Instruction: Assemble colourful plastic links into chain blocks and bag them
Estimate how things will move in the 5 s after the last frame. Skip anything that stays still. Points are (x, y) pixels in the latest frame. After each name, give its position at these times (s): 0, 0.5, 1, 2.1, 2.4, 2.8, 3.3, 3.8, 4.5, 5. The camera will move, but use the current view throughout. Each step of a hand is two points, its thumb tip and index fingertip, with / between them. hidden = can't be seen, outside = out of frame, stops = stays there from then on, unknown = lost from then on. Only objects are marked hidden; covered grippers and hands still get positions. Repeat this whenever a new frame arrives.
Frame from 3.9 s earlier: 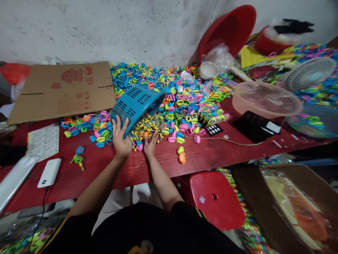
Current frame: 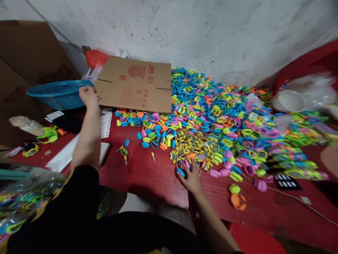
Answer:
blue plastic basket: (61, 95) (102, 119) stops
blue plastic link with yellow stem: (126, 143) (126, 143) (123, 143) (111, 141) stops
green plastic link with yellow stem: (124, 151) (129, 147) (133, 143) (129, 140) (122, 141) (114, 145) stops
blue plastic link: (181, 173) (181, 173) (181, 173) (179, 172) (179, 172) (167, 174) (177, 178) (183, 187) (188, 203) (181, 196)
small yellow stem piece: hidden hidden hidden hidden hidden hidden (185, 182) (189, 196) (191, 214) hidden
left hand: (90, 89)/(91, 85) (135, 148)/(123, 143) (131, 146)/(129, 139) (122, 145)/(116, 137) (134, 145)/(129, 139) (169, 176)/(167, 177) (176, 180)/(172, 180) (184, 192)/(179, 188) (194, 208)/(187, 202) (187, 203)/(181, 199)
right hand: (179, 171)/(180, 162) (182, 173)/(183, 164) (185, 180)/(184, 170) (180, 177)/(181, 168) (181, 177)/(181, 169) (168, 180)/(168, 181) (183, 179)/(183, 181) (184, 195)/(183, 195) (197, 214)/(184, 215) (185, 198)/(176, 202)

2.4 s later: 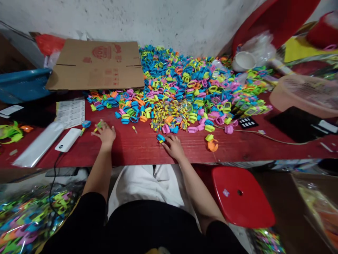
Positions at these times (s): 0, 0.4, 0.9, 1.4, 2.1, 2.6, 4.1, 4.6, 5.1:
green plastic link with yellow stem: (99, 125) (91, 130) stops
blue plastic link: (161, 138) (149, 142) (159, 141) (165, 143) (167, 146) (159, 144) (97, 121) stops
small yellow stem piece: hidden hidden (166, 143) (168, 149) (167, 157) hidden (98, 129) stops
left hand: (113, 126)/(108, 122) (152, 143)/(151, 146) (157, 143)/(155, 147) (163, 147)/(160, 148) (168, 150)/(164, 151) (163, 150)/(160, 152) (151, 144)/(147, 147) (148, 143)/(150, 146) (143, 142)/(145, 145)
right hand: (163, 142)/(162, 137) (152, 148)/(152, 149) (165, 143)/(165, 145) (164, 149)/(163, 151) (172, 154)/(164, 163) (163, 149)/(158, 158) (156, 145)/(153, 149) (160, 144)/(156, 153) (152, 147)/(147, 150)

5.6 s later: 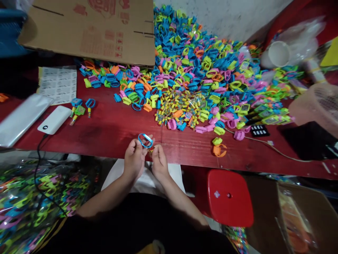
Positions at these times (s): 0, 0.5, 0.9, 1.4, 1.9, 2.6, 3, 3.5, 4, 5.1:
blue plastic link: (146, 141) (141, 140) (131, 138) (83, 107) (84, 117) stops
blue plastic link: hidden hidden hidden hidden hidden (136, 135) (140, 141) (137, 141) (92, 117) (92, 117)
small yellow stem piece: (151, 150) hidden hidden hidden (94, 124) stops
small yellow stem piece: hidden hidden hidden hidden hidden (154, 138) (151, 142) (150, 142) hidden (82, 130)
small yellow stem piece: hidden hidden hidden hidden hidden hidden hidden hidden (150, 130) (149, 143)
right hand: (155, 148)/(150, 153) (146, 145)/(145, 150) (139, 142)/(140, 147) (158, 130)/(154, 125) (152, 132)/(151, 131) (152, 139)/(150, 141) (155, 143)/(152, 144) (145, 141)/(144, 145) (150, 129)/(150, 128) (148, 143)/(144, 147)

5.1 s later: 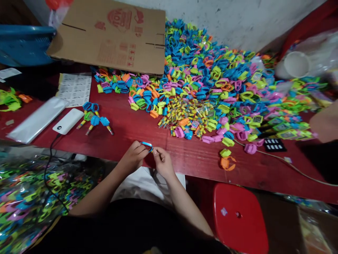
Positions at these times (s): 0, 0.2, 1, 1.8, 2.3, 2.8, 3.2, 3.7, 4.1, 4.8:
blue plastic link: (147, 146) (146, 146) (104, 109) stops
yellow-green plastic link: hidden hidden hidden (144, 140) (149, 142) (121, 128) (112, 116) stops
pink plastic link: (180, 132) (180, 132) (180, 132) (180, 132) (180, 132) (180, 130) (164, 138) (157, 140) (160, 143) (167, 162)
small yellow stem piece: (154, 149) (151, 150) (103, 116) stops
small yellow stem piece: hidden hidden (170, 133) (152, 145) (157, 148) (127, 136) (109, 124) stops
small yellow stem piece: hidden hidden hidden hidden hidden hidden hidden hidden (172, 144) (175, 157)
left hand: (143, 152)/(148, 155) (139, 148)/(146, 149) (124, 119)/(126, 115) (146, 139)/(148, 141) (152, 144)/(150, 145) (122, 123)/(122, 129) (146, 133)/(145, 131) (157, 141)/(153, 144) (162, 148)/(158, 148) (164, 165)/(161, 163)
right hand: (153, 149)/(148, 153) (153, 147)/(150, 156) (166, 136)/(169, 131) (156, 145)/(153, 148) (161, 148)/(159, 147) (171, 134)/(171, 138) (166, 139)/(168, 142) (176, 129)/(175, 128) (170, 142)/(166, 138) (169, 157)/(162, 159)

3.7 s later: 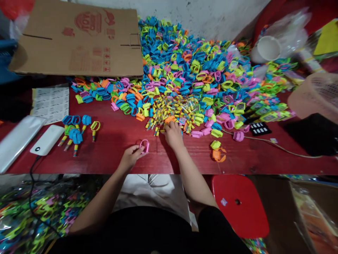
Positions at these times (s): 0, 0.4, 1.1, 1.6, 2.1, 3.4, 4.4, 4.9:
pink plastic link: (144, 146) (146, 149) (152, 170) (155, 174) (153, 175) (136, 158) (85, 131) (85, 131)
pink plastic link: (166, 135) (166, 135) (166, 135) (166, 135) (166, 135) (166, 135) (166, 135) (159, 130)
small yellow stem piece: hidden (161, 147) (163, 159) (170, 165) (166, 162) hidden (87, 141) (87, 141)
left hand: (145, 147)/(143, 149) (149, 154)/(147, 153) (152, 173)/(150, 171) (152, 174)/(153, 175) (153, 179)/(150, 182) (144, 161)/(140, 159) (119, 136)/(114, 129) (162, 144)/(166, 144)
right hand: (165, 130)/(164, 129) (157, 146)/(153, 142) (154, 165)/(149, 167) (159, 170)/(154, 169) (158, 167)/(156, 161) (143, 158)/(140, 162) unknown

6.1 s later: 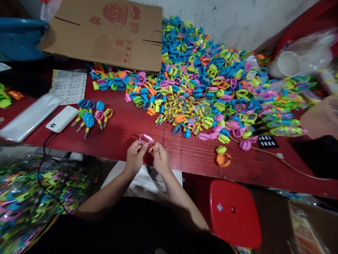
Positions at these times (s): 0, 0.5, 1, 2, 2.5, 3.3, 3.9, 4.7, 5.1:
pink plastic link: (146, 140) (148, 138) (147, 137) (107, 115) (99, 114) stops
pink plastic link: hidden hidden hidden hidden hidden (141, 144) (146, 147) (97, 100) (97, 100)
orange plastic link: hidden hidden hidden hidden hidden (124, 96) (124, 96) (124, 95) (130, 111)
small yellow stem piece: hidden hidden hidden (145, 148) (146, 152) (149, 147) (151, 152) hidden hidden
left hand: (148, 143)/(148, 145) (149, 141)/(148, 142) (149, 139)/(149, 139) (109, 118)/(110, 118) (128, 98)/(128, 99) (141, 149)/(145, 151) (140, 153)/(147, 155) (130, 106)/(131, 97) (126, 114)/(125, 108)
right hand: (156, 144)/(149, 152) (147, 146)/(147, 150) (155, 141)/(150, 147) (143, 154)/(140, 148) (143, 151)/(144, 150) (150, 146)/(144, 148) (150, 147)/(147, 152) (172, 137)/(175, 131) (169, 137)/(169, 132)

